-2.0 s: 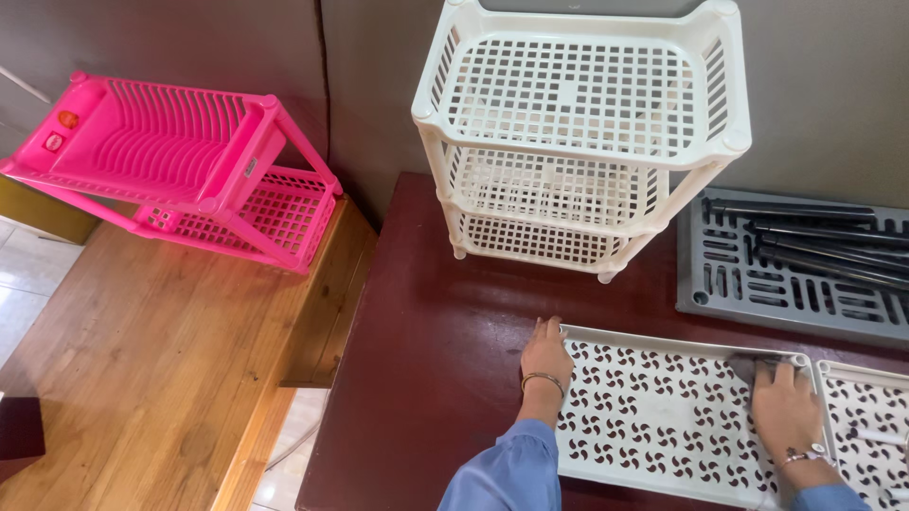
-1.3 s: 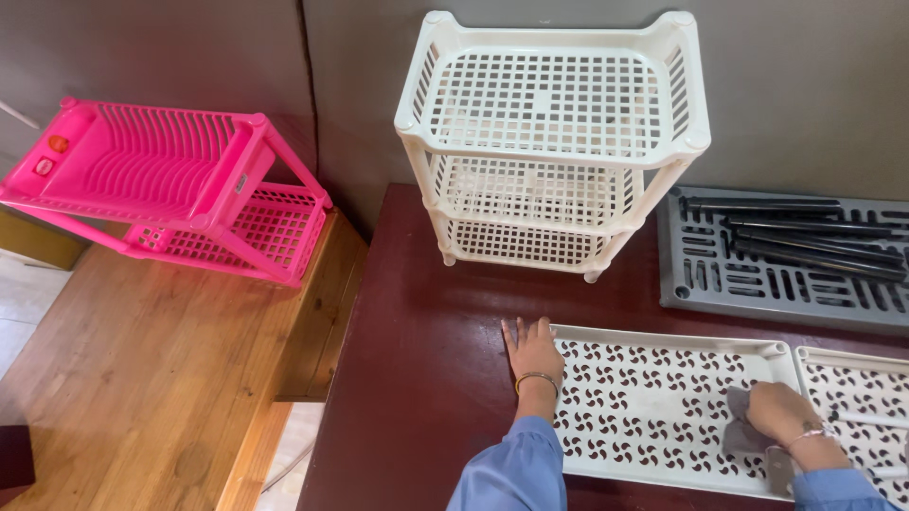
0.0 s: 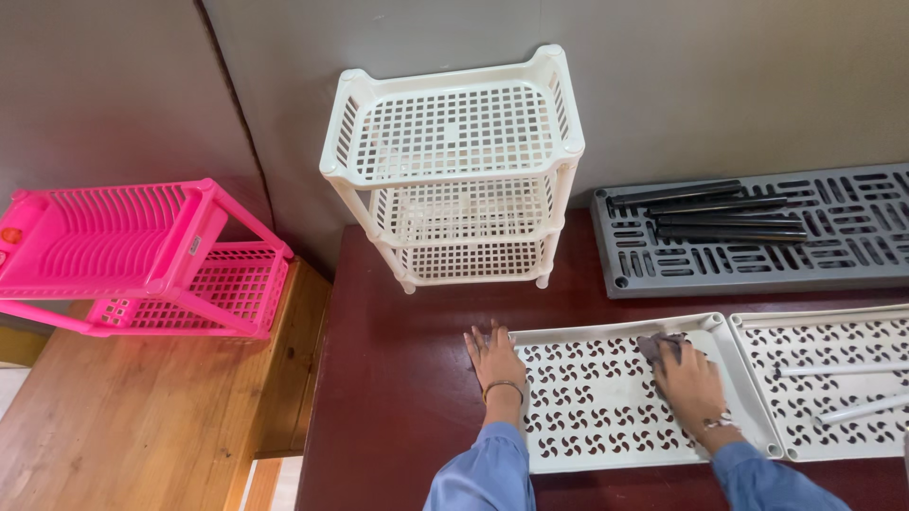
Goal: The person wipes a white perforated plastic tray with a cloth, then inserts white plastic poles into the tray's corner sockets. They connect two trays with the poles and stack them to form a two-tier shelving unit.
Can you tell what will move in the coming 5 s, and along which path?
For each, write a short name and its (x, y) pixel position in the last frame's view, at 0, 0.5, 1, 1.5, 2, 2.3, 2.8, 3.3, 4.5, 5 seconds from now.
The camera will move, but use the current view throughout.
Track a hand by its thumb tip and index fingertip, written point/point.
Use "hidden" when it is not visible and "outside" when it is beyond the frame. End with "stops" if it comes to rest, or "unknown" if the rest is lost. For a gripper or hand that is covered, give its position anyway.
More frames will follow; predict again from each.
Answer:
grey cleaning cloth: (659, 349) (664, 351) (590, 387) (648, 352) (607, 394) (642, 355) (646, 391) (629, 402) (635, 382) (603, 372)
left hand: (513, 341)/(504, 329) (513, 339)/(503, 328) (515, 341)/(502, 323) (513, 341)/(506, 328) (513, 340)/(504, 326) (514, 340)/(504, 326) (512, 340)/(503, 326) (507, 350)/(497, 322) (512, 342)/(500, 324) (523, 357)/(492, 321)
right hand: (658, 365)/(666, 346) (669, 370)/(664, 344) (586, 402)/(592, 376) (638, 359)/(662, 341) (608, 406)/(612, 381) (641, 371)/(659, 351) (652, 408)/(654, 384) (638, 424)/(634, 390) (641, 403)/(641, 372) (612, 391)/(609, 361)

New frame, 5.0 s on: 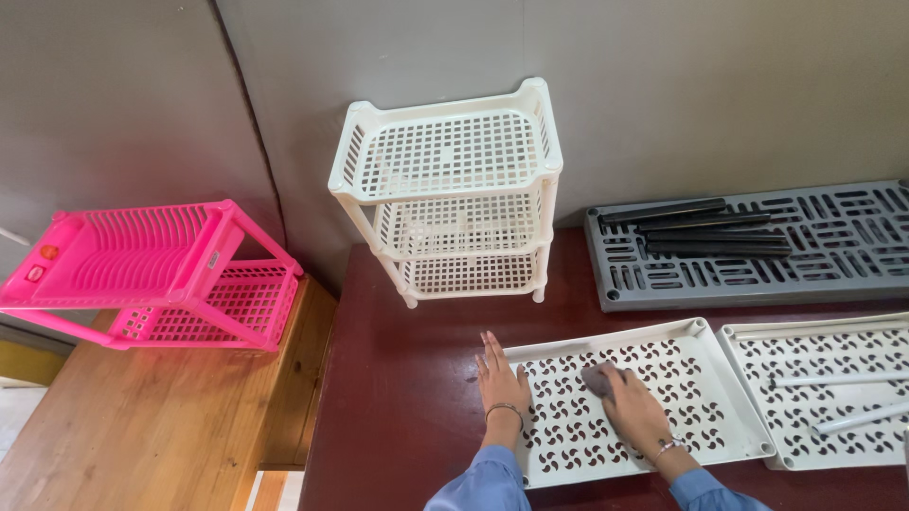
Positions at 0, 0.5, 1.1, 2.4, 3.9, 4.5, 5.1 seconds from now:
grey cleaning cloth: (598, 380) (632, 365) (605, 379) (613, 394) (591, 409) (597, 395) (637, 393)
left hand: (519, 366)/(488, 332) (519, 365)/(490, 333) (519, 365)/(495, 333) (523, 358)/(495, 323) (550, 377)/(493, 325) stops
right hand: (607, 399)/(604, 370) (635, 380)/(640, 353) (609, 399)/(606, 374) (618, 415)/(616, 396) (607, 434)/(592, 410) (604, 417)/(600, 401) (629, 396)/(638, 392)

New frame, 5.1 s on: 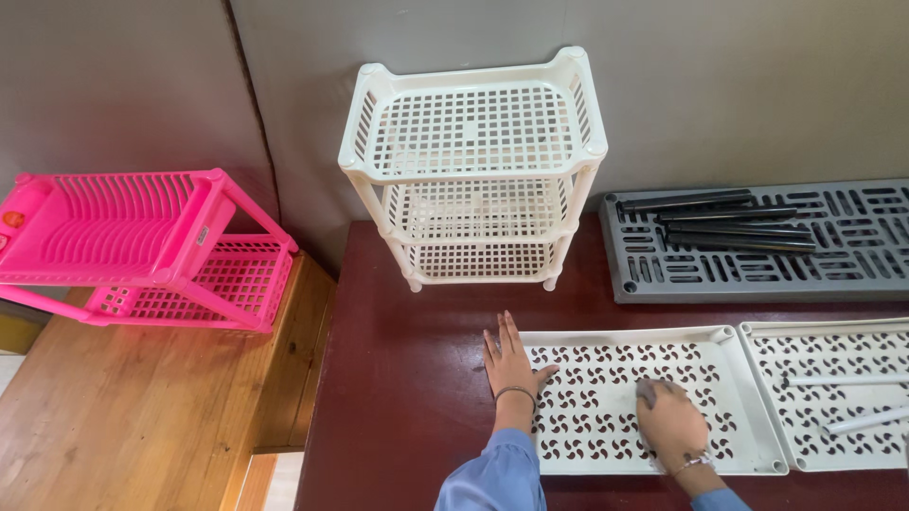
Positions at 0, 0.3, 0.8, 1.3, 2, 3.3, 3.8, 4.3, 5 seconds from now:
grey cleaning cloth: (648, 390) (602, 410) (663, 392) (607, 403) (580, 391) (655, 378) (654, 381) (627, 408) (645, 373)
right hand: (640, 393)/(648, 390) (601, 423)/(596, 405) (658, 402)/(665, 387) (618, 426)/(601, 402) (587, 415)/(563, 393) (653, 395)/(660, 367) (662, 403)/(666, 366) (625, 425)/(635, 387) (635, 384)/(654, 359)

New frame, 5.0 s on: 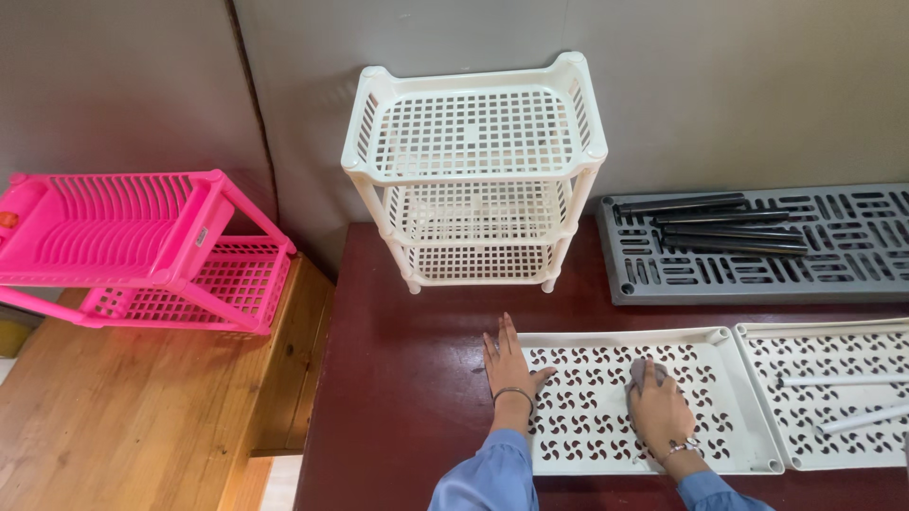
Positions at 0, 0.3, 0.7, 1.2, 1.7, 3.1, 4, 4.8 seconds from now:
grey cleaning cloth: (642, 375) (588, 379) (631, 364) (594, 378) (621, 377) (629, 392) (632, 381) (632, 381)
left hand: (556, 374)/(503, 314) (555, 373)/(504, 313) (558, 372)/(505, 313) (558, 374)/(505, 315) (551, 369)/(505, 315) (599, 428)/(565, 358) stops
right hand: (633, 386)/(651, 360) (579, 394)/(584, 370) (623, 379)/(633, 352) (594, 398)/(585, 370) (621, 387)/(612, 362) (619, 394)/(633, 370) (635, 397)/(633, 370) (656, 401)/(635, 371)

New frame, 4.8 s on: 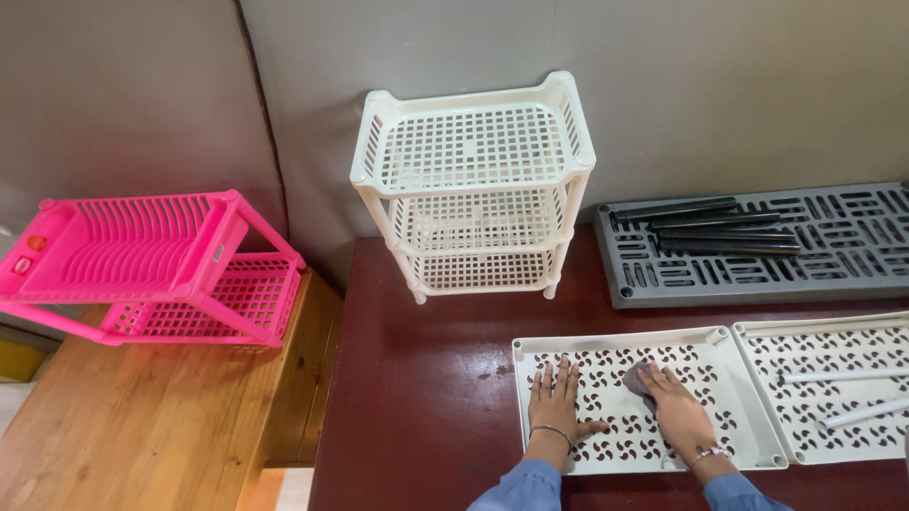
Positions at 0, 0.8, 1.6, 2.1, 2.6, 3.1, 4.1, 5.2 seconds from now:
grey cleaning cloth: (639, 379) (641, 372) (642, 399) (644, 392) (648, 373) (671, 375) (647, 375) (678, 392)
left hand: (612, 428)/(574, 363) (604, 423)/(578, 371) (562, 434)/(559, 388) (562, 432)/(558, 386) (594, 424)/(572, 370) (602, 434)/(567, 395) (596, 425)/(577, 368) (596, 426)/(575, 367)
right hand: (664, 398)/(642, 369) (653, 388)/(642, 361) (672, 410)/(639, 387) (678, 407)/(642, 384) (682, 394)/(648, 367) (700, 395)/(669, 364) (670, 395)/(641, 365) (697, 409)/(672, 376)

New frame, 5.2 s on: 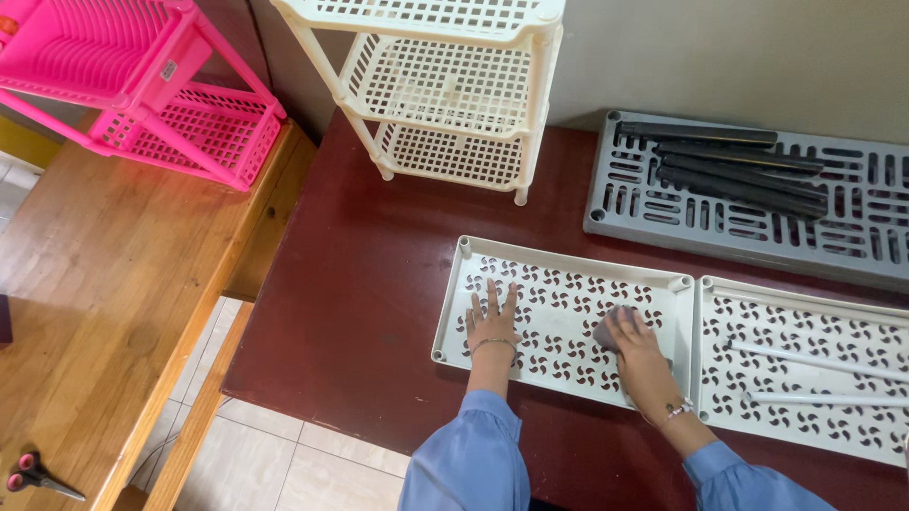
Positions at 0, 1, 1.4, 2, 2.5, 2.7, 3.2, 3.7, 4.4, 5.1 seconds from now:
grey cleaning cloth: (609, 331) (596, 313) (528, 305) (532, 303) (528, 304) (513, 300) (564, 320) (525, 311) (588, 324) (556, 318)
left hand: (518, 342)/(515, 283) (529, 342)/(520, 291) (495, 336)/(508, 297) (505, 322)/(510, 287) (490, 312)/(494, 317) (490, 301)/(495, 290) (487, 313)/(493, 300) (492, 307)/(493, 296) (483, 313)/(490, 297) (482, 316)/(489, 305)
right hand: (622, 350)/(609, 314) (593, 339)/(588, 304) (528, 326)/(532, 305) (526, 322)/(535, 305) (535, 327)/(531, 301) (507, 317)/(514, 296) (563, 337)/(574, 320) (518, 325)/(537, 308) (581, 343)/(591, 314) (555, 327)/(559, 319)

